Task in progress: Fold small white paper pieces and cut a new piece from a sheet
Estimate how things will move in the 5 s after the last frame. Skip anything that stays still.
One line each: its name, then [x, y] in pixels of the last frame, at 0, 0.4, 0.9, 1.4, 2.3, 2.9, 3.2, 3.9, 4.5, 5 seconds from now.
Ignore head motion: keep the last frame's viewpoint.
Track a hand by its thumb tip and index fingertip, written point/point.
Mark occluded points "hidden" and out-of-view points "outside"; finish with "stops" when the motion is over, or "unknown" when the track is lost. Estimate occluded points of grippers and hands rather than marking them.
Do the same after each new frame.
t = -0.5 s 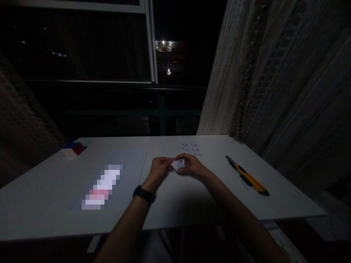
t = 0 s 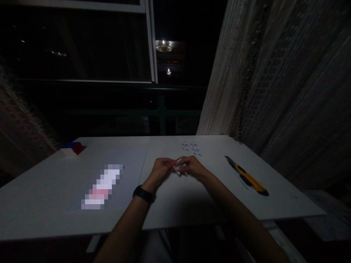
small folded white paper piece: [179, 169] [179, 170] [180, 171] [179, 168] [178, 166] [181, 165] [180, 166] [181, 161] stops
left hand: [178, 162]/[177, 164] [178, 162]/[177, 164] [178, 163]/[178, 165] [177, 161]/[177, 164] [176, 159]/[175, 161] [177, 158]/[179, 161] [178, 160]/[178, 157] [178, 160]/[177, 154] [180, 161]/[183, 155] [178, 158]/[176, 155]
right hand: [178, 171]/[176, 166] [178, 172]/[175, 167] [178, 174]/[176, 169] [176, 173]/[175, 168] [175, 170]/[176, 165] [178, 165]/[179, 164] [177, 162]/[178, 162] [178, 161]/[180, 155] [181, 159]/[180, 154] [178, 161]/[178, 154]

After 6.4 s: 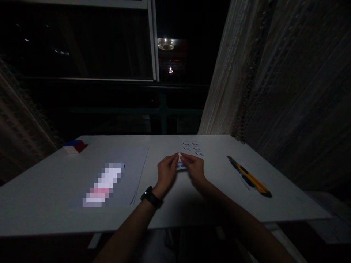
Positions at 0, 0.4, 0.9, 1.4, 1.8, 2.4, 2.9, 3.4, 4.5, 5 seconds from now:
small folded white paper piece: [180, 164] [180, 163] [180, 163] [180, 163] [179, 163] [178, 165] [178, 165] [179, 166] [181, 170] [182, 172]
left hand: [178, 158]/[181, 154] [177, 158]/[180, 155] [177, 158]/[179, 155] [178, 159]/[179, 155] [177, 158]/[178, 154] [177, 157]/[177, 156] [175, 158]/[176, 157] [176, 159]/[177, 158] [182, 162]/[181, 162] [184, 163]/[182, 162]
right hand: [180, 158]/[180, 154] [180, 158]/[179, 154] [180, 158]/[179, 153] [180, 158]/[179, 154] [180, 158]/[179, 154] [179, 159]/[178, 155] [179, 159]/[177, 155] [178, 163]/[178, 155] [178, 171]/[178, 159] [179, 169]/[180, 158]

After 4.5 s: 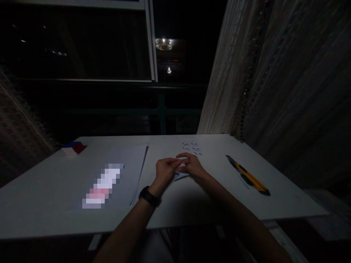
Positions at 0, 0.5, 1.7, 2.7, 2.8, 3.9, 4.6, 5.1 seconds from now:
small folded white paper piece: [180, 170] [182, 172] [180, 172] [175, 164] [175, 163] [178, 161] [182, 159] [178, 156]
left hand: [182, 162]/[180, 162] [183, 163]/[182, 162] [184, 165]/[181, 163] [173, 155]/[172, 156] [173, 155]/[171, 155] [176, 156]/[174, 157] [179, 160]/[177, 159] [175, 156]/[173, 158]
right hand: [178, 170]/[177, 159] [179, 169]/[179, 158] [175, 168]/[176, 157] [183, 173]/[177, 154] [179, 170]/[176, 155] [179, 158]/[183, 152] [177, 167]/[179, 156] [177, 162]/[180, 149]

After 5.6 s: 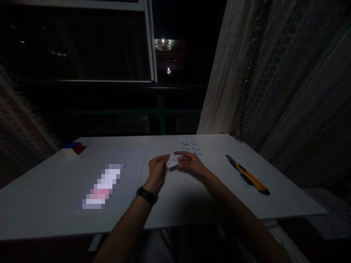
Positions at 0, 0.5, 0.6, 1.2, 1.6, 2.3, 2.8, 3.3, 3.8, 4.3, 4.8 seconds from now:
small folded white paper piece: [172, 162] [176, 167] [177, 166] [179, 166] stops
left hand: [171, 156]/[169, 156] [176, 159]/[174, 158] [177, 160]/[176, 160] [179, 162]/[179, 160] [181, 165]/[180, 163] [181, 165]/[180, 163] [181, 165]/[179, 163] [183, 166]/[178, 162] [182, 165]/[179, 161] [184, 168]/[178, 161] [183, 167]/[177, 161]
right hand: [178, 168]/[175, 154] [180, 165]/[178, 161] [180, 164]/[179, 160] [181, 166]/[180, 163] [182, 164]/[182, 163] [181, 163]/[182, 162] [180, 160]/[184, 160] [179, 160]/[183, 159] [179, 160]/[180, 159] [179, 162]/[179, 161] [179, 165]/[180, 161]

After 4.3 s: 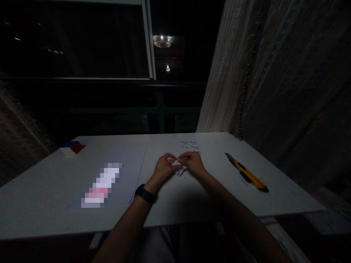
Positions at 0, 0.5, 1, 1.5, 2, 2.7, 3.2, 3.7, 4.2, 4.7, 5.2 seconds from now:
left hand: [183, 167]/[177, 160] [182, 166]/[176, 160] [179, 160]/[179, 162] [177, 158]/[176, 161] [179, 164]/[180, 165] [179, 165]/[179, 167] [178, 164]/[179, 166] stops
right hand: [178, 160]/[178, 160] [178, 163]/[179, 159] [178, 164]/[181, 158] [176, 168]/[178, 157] [178, 172]/[177, 160] [179, 175]/[176, 161] [178, 170]/[176, 160] [179, 167]/[178, 158] [179, 170]/[178, 160] [178, 166]/[177, 159] [178, 170]/[176, 158]

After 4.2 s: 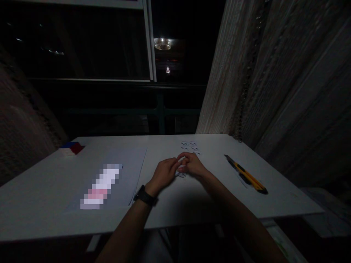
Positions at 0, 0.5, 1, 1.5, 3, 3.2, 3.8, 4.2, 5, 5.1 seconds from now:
small folded white paper piece: [181, 170] [180, 168] [181, 170] [180, 168] [176, 162] [178, 164] [176, 166] [179, 168] stops
left hand: [179, 164]/[179, 168] [177, 163]/[178, 167] [177, 163]/[179, 167] [178, 164]/[179, 169] [170, 155]/[169, 165] [172, 156]/[171, 167] [173, 156]/[172, 167] [177, 159]/[175, 168] stops

